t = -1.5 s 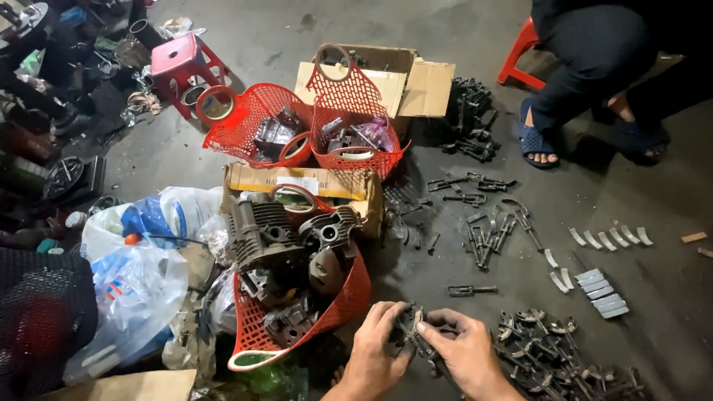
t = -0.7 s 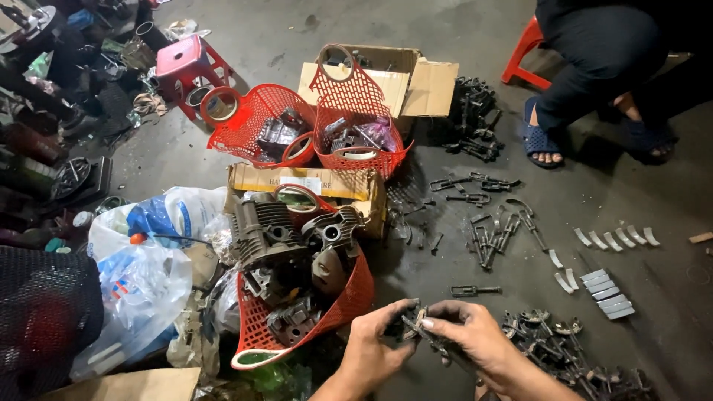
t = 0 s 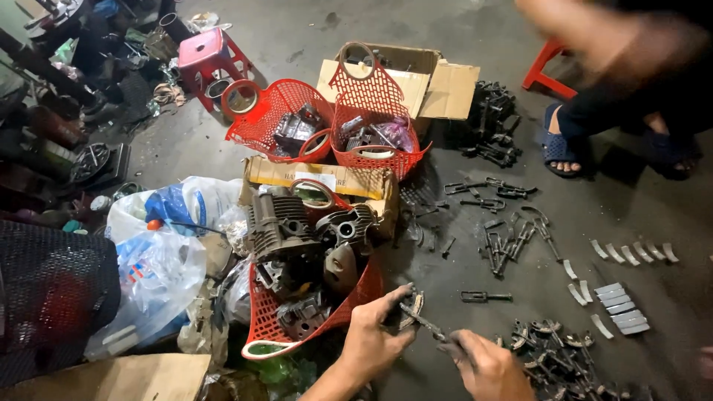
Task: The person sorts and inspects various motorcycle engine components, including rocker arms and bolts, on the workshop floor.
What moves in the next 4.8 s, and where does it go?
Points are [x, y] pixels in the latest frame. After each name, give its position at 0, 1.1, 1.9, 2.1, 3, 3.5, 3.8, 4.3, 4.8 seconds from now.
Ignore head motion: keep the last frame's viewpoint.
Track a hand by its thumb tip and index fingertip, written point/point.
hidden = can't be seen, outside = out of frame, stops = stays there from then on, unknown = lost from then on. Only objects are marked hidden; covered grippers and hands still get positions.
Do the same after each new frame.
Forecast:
metal rod with curved head: [421, 320] [420, 321] [419, 326] [419, 325] [436, 345] [437, 348] [437, 348] [437, 349] [418, 329]
left hand: [410, 328]/[408, 286] [403, 325]/[403, 287] [404, 332]/[406, 294] [406, 332]/[406, 294] [424, 353]/[429, 316] [426, 354]/[430, 319] [424, 355]/[427, 320] [424, 356]/[427, 320] [410, 335]/[408, 299]
right hand: [448, 352]/[453, 339] [452, 345]/[457, 337] [458, 344]/[446, 366] [444, 362]/[444, 346] [440, 334]/[437, 331] [439, 336]/[438, 332] [438, 338]/[436, 334] [437, 337]/[433, 335] [443, 353]/[446, 333]

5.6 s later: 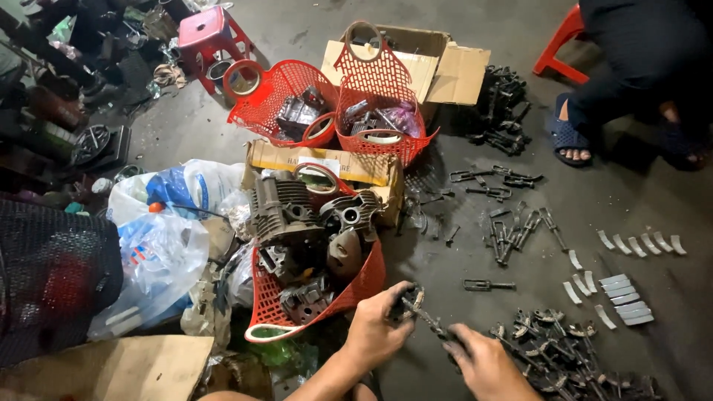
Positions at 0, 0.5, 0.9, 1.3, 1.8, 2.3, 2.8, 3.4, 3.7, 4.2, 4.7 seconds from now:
metal rod with curved head: [424, 315] [430, 328] [421, 322] [420, 325] [425, 321] [418, 287] [419, 292] [420, 310] [428, 323] [422, 312] [422, 308]
dark forked metal rod: [488, 285] [488, 285] [488, 285] [488, 285] [488, 285] [488, 285] [467, 286] [477, 317] [463, 332] [465, 315] [465, 306]
left hand: [411, 319]/[411, 285] [414, 333]/[420, 296] [414, 321]/[401, 257] [413, 329]/[396, 250] [410, 314]/[414, 274] [402, 289]/[401, 247] [403, 296]/[401, 270] [406, 320]/[411, 298] [416, 335]/[429, 323] [419, 326]/[423, 308] [419, 321]/[419, 299]
right hand: [447, 350]/[447, 334] [435, 363]/[436, 347] [441, 349]/[451, 328] [463, 358]/[456, 329] [454, 342]/[454, 328] [450, 260]/[456, 257] [472, 281]/[471, 272] [455, 318]/[464, 294] [438, 330]/[455, 307] [446, 300]/[459, 306] [453, 291]/[460, 293]

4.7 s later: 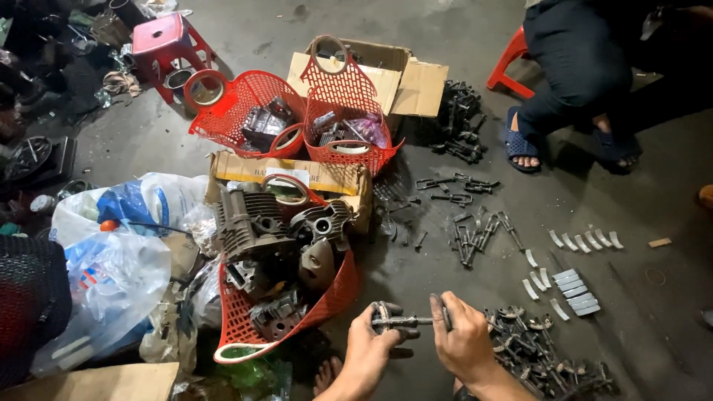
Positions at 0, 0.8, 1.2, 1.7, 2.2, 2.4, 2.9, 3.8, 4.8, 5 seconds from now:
metal rod with curved head: [403, 321] [411, 317] [412, 307] [416, 317] [415, 316] [416, 319] [404, 301] [433, 326] [449, 353] [453, 357]
dark forked metal rod: [446, 316] [445, 323] [464, 308] [464, 313] [465, 312] [467, 314] [455, 312] [470, 345] [497, 338] [497, 333]
left hand: [401, 334]/[400, 312] [393, 319]/[396, 284] [402, 321]/[403, 289] [413, 334]/[413, 309] [404, 324]/[405, 304] [400, 319]/[399, 294] [390, 316]/[383, 263] [415, 352]/[415, 290] [419, 361]/[417, 341] [422, 365]/[420, 348]
right hand: [433, 302]/[440, 304] [443, 296]/[440, 316] [452, 290]/[463, 295] [453, 295]/[458, 308] [457, 294]/[455, 301] [458, 295]/[449, 311] [451, 301]/[449, 303] [464, 342]/[456, 344] [483, 340]/[484, 342] [486, 341]/[487, 341]

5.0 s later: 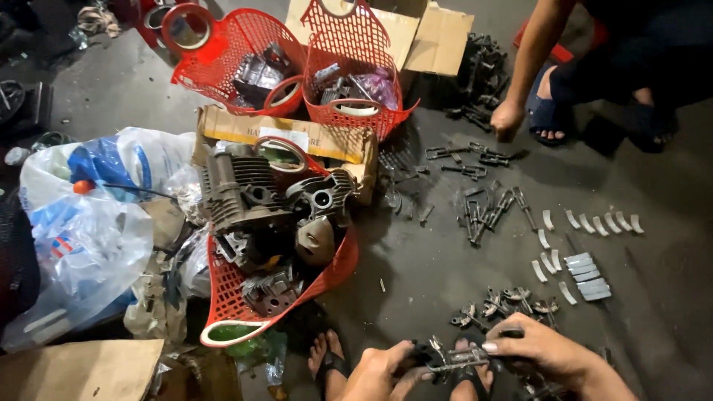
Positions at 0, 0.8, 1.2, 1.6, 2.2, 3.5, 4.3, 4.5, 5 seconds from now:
metal rod with curved head: [457, 361] [457, 358] [460, 307] [480, 306] hidden hidden hidden hidden hidden
dark forked metal rod: [507, 336] [500, 329] hidden hidden hidden [433, 288] stops
dark metal clamp assembly: hidden hidden hidden hidden hidden [411, 228] [415, 243] [417, 242] [421, 240]
flat silver metal pad: hidden hidden hidden hidden hidden [584, 296] [438, 253] [437, 253] [437, 247]
left hand: [424, 374]/[422, 354] [421, 370]/[424, 348] [409, 362]/[406, 329] [371, 344]/[374, 333] [440, 244]/[445, 239] [402, 225]/[400, 221] [413, 242]/[412, 239] [418, 242]/[414, 237] [421, 240]/[418, 233]
right hand: [494, 343]/[493, 340] [489, 340]/[488, 336] [493, 318]/[495, 312] [500, 309]/[510, 310] [466, 316]/[476, 307] [602, 302]/[612, 287] [452, 260]/[456, 252] [447, 260]/[451, 253] [504, 258]/[511, 254]

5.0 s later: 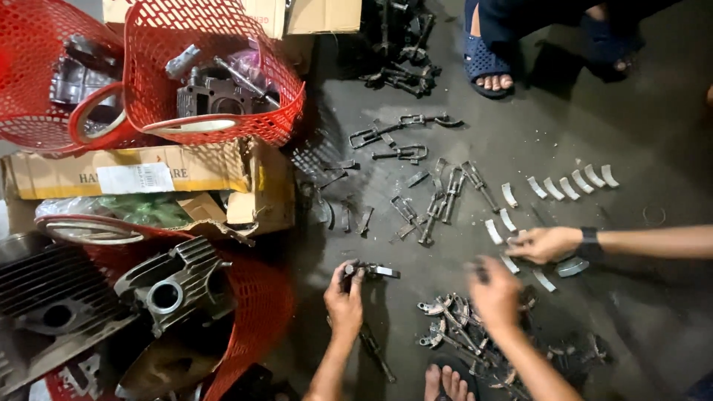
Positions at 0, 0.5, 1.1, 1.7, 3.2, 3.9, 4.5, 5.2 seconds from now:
dark metal clamp assembly: [359, 272] [360, 271] [363, 273] [365, 273] [369, 273] [370, 271] [375, 258] [381, 269]
curved silver metal strip: [544, 280] [544, 280] [396, 277] [386, 274] [391, 269] [391, 270] hidden hidden
left hand: [360, 273]/[355, 264] [361, 272]/[356, 262] [363, 273]/[359, 264] [364, 275]/[359, 265] [366, 275]/[362, 265] [367, 272]/[362, 264] [373, 258]/[366, 250] [373, 278]/[383, 253]
right hand: [468, 269]/[476, 260] [549, 293]/[562, 293] [408, 276]/[405, 284] [399, 270]/[395, 279] [411, 286]/[412, 269] [396, 285]/[392, 260] [390, 280]/[395, 260] [391, 281]/[392, 257]

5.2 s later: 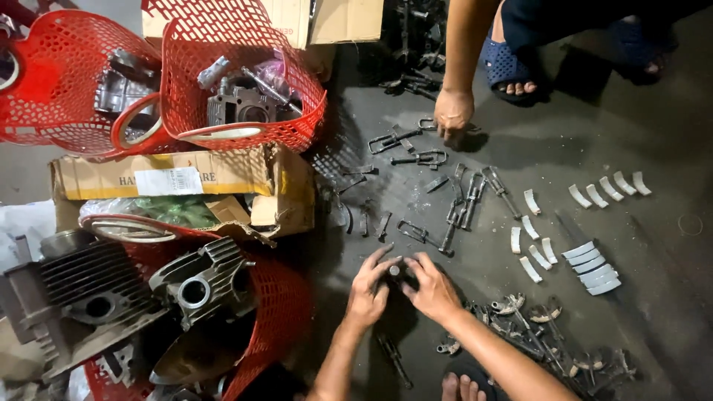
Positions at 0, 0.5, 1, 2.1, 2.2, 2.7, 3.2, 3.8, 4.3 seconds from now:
dark metal clamp assembly: [394, 275] [389, 275] [394, 296] outside outside outside outside outside outside
left hand: [386, 284]/[397, 259] [401, 280]/[364, 260] [394, 295]/[376, 275] outside outside outside outside outside outside
right hand: [404, 287]/[406, 263] [404, 286]/[406, 270] [417, 306]/[421, 299] outside outside outside outside outside outside

